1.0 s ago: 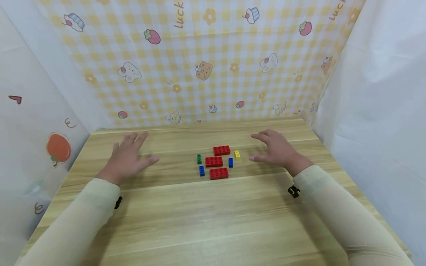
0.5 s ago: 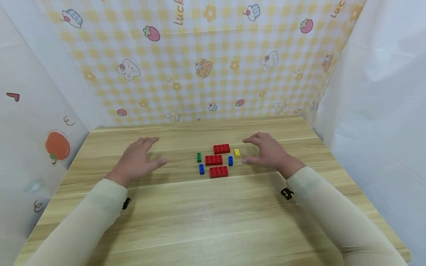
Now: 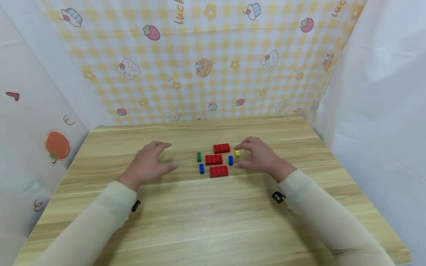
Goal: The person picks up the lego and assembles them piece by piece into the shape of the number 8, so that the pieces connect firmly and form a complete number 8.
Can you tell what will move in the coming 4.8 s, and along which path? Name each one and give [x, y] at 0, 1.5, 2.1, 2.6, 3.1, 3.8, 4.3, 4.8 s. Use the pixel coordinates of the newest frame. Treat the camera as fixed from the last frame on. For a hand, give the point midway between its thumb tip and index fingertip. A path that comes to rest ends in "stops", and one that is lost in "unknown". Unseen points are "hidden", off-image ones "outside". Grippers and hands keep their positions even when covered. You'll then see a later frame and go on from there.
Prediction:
small blue lego brick: [202, 168] [202, 168] [202, 168] [202, 168] [202, 167] [204, 166] [208, 166] [210, 166]
left hand: [170, 154] [192, 164] [197, 166] [198, 169] [199, 169] [200, 167] [204, 168] [207, 169]
right hand: [233, 158] [223, 172] stops

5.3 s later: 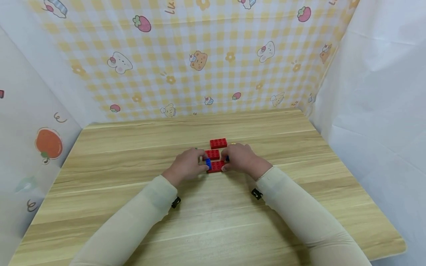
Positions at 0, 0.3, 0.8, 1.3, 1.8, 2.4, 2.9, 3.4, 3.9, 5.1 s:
right hand: [220, 168] [220, 168] [220, 168] [220, 168] [220, 168] [220, 167] [225, 154] [225, 155] [225, 156] [223, 158]

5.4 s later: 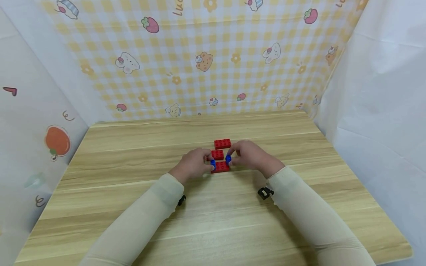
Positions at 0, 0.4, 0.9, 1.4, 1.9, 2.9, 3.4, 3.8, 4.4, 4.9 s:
left hand: [210, 167] [210, 167] [210, 167] [210, 167] [210, 167] [210, 165] [207, 155] stops

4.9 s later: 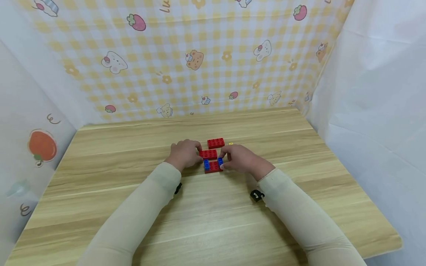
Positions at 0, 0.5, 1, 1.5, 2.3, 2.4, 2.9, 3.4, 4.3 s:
left hand: [200, 157] [200, 157] [199, 155] [198, 155] [203, 161] [203, 162] stops

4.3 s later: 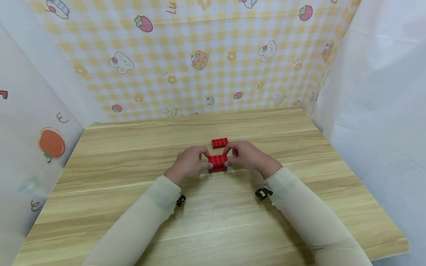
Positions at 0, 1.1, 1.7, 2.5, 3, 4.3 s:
left hand: [208, 164] [209, 164] [204, 156] [195, 151] stops

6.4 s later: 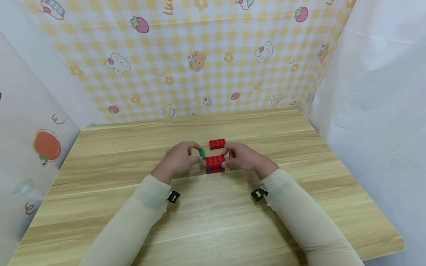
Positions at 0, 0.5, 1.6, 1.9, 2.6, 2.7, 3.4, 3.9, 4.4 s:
left hand: [200, 154] [203, 157] [206, 159] stops

